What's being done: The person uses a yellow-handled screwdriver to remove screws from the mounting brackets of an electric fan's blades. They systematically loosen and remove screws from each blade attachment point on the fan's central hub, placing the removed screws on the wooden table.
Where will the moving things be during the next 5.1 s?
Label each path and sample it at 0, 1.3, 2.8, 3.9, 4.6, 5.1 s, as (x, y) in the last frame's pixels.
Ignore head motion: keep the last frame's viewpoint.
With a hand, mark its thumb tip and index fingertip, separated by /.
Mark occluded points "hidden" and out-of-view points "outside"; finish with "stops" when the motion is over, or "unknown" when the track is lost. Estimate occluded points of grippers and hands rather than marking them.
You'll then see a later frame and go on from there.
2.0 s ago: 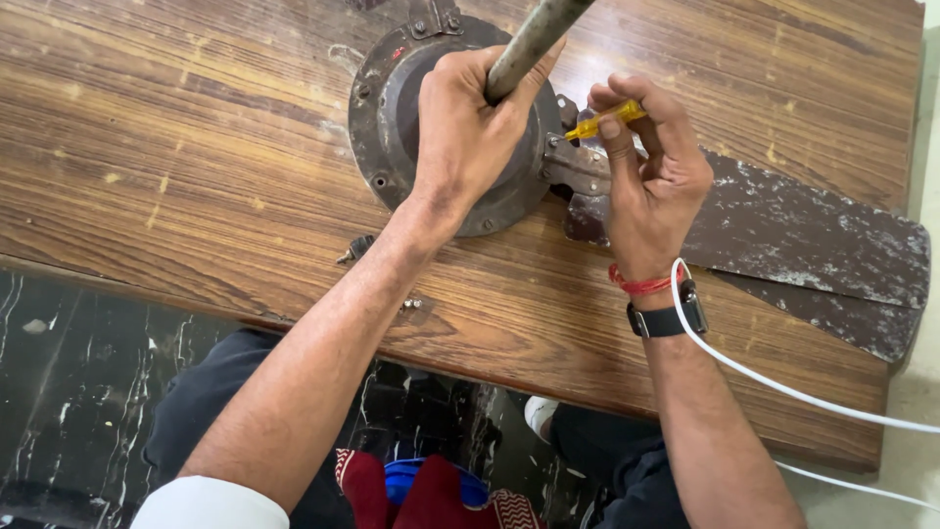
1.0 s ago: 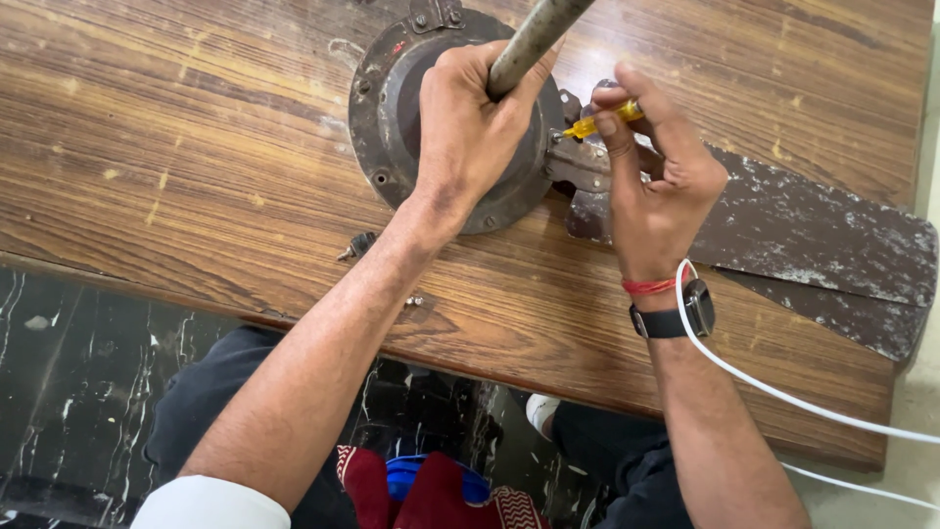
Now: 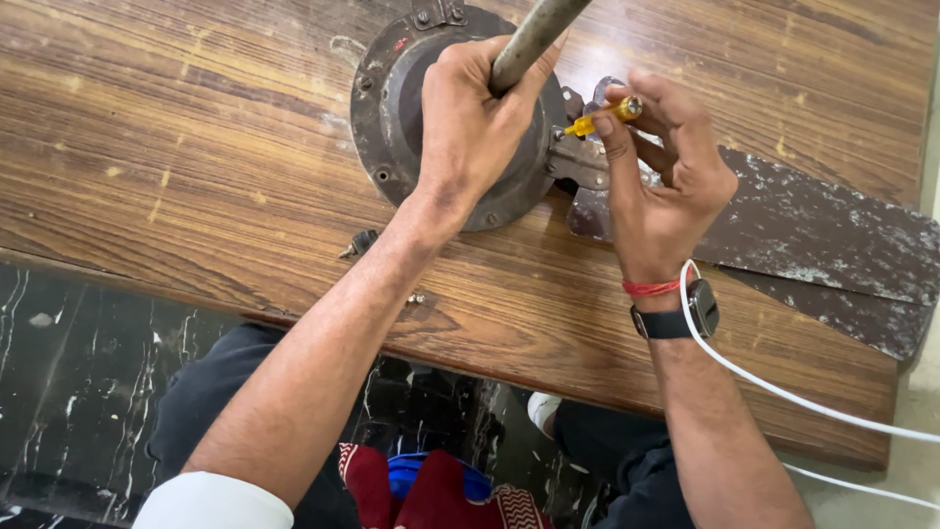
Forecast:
left hand: (551, 45)/(516, 107) (548, 44)/(522, 94) (544, 44)/(524, 93) (546, 44)/(520, 93) (558, 38)/(538, 7) (547, 37)/(502, 90)
right hand: (605, 114)/(637, 76) (606, 113)/(625, 92) (622, 117)/(631, 96) (615, 113)/(630, 96) (625, 97)/(634, 74) (617, 103)/(634, 79)

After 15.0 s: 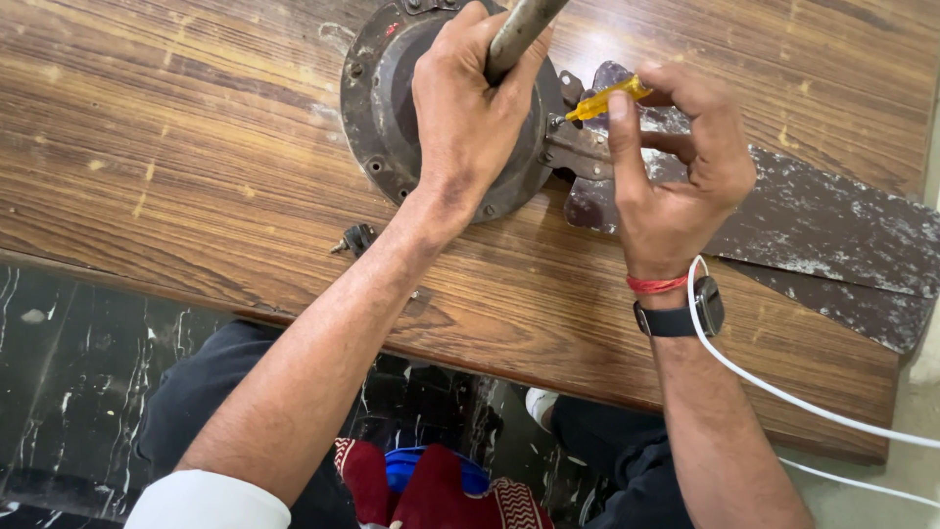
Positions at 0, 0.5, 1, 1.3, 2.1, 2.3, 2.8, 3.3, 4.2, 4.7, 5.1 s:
left hand: (543, 26)/(525, 58) (544, 27)/(516, 65) (544, 26)/(524, 51) (545, 28)/(516, 69) (540, 29)/(526, 49) (542, 30)/(529, 42) (542, 30)/(531, 45) (543, 28)/(528, 44) (545, 29)/(532, 46) (543, 29)/(534, 38) (542, 30)/(531, 37)

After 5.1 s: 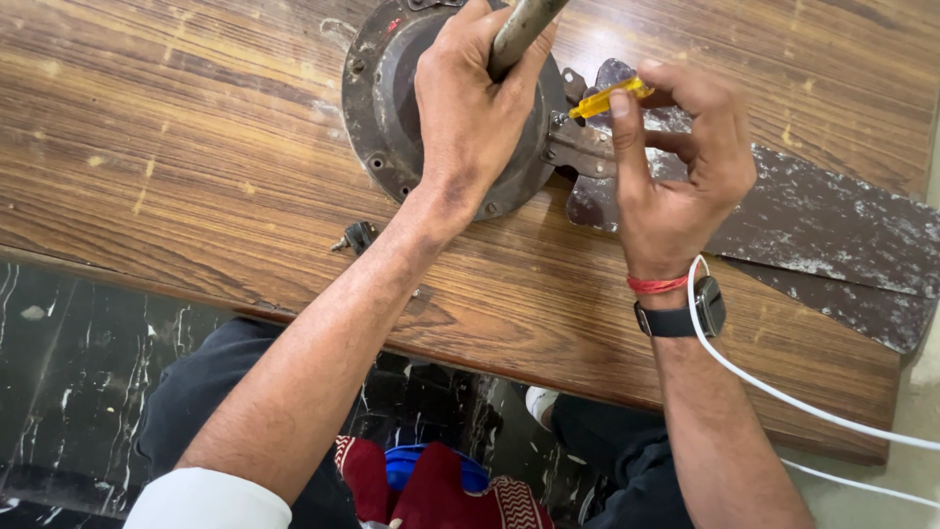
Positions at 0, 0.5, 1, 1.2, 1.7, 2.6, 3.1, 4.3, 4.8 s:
right hand: (623, 97)/(644, 76) (627, 96)/(646, 75) (625, 96)/(646, 74) (635, 91)/(659, 62) (634, 90)/(652, 64) stops

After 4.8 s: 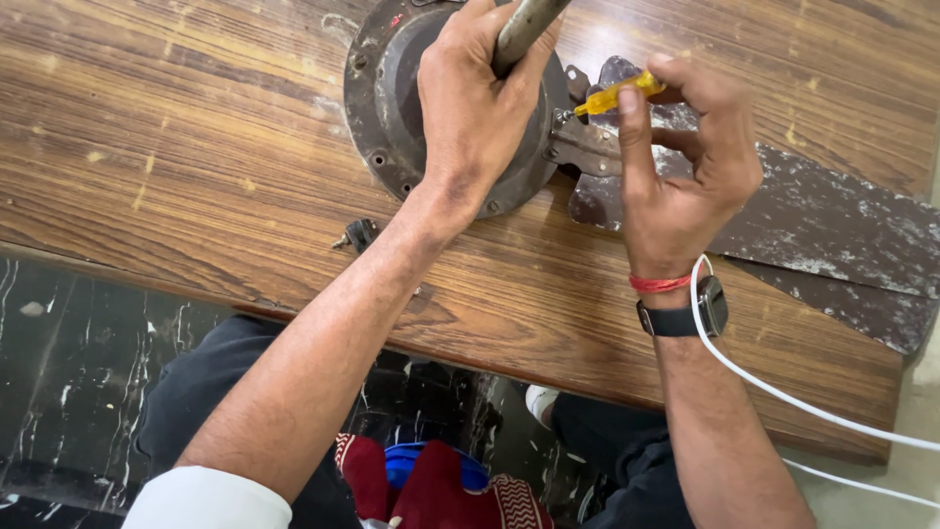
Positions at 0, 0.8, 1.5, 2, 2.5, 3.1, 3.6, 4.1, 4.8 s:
yellow-handled screwdriver: (613, 96) (614, 96) (610, 95) (612, 94) (615, 93) (615, 93) (617, 91) (607, 106) (683, 95)
left hand: (550, 21)/(542, 22) (555, 20)/(541, 23) (551, 18)/(539, 19) (553, 19)/(539, 17) (553, 20)/(538, 19) (556, 19)/(537, 33) (554, 17)/(530, 36) (555, 18)/(535, 37) (556, 20)/(541, 19)
right hand: (631, 89)/(655, 67) (643, 93)/(654, 64) (623, 94)/(651, 63) (636, 93)/(652, 62) (637, 93)/(649, 69) (639, 95)/(652, 61) (632, 93)/(657, 64) (623, 94)/(636, 71) (687, 98)/(676, 67)

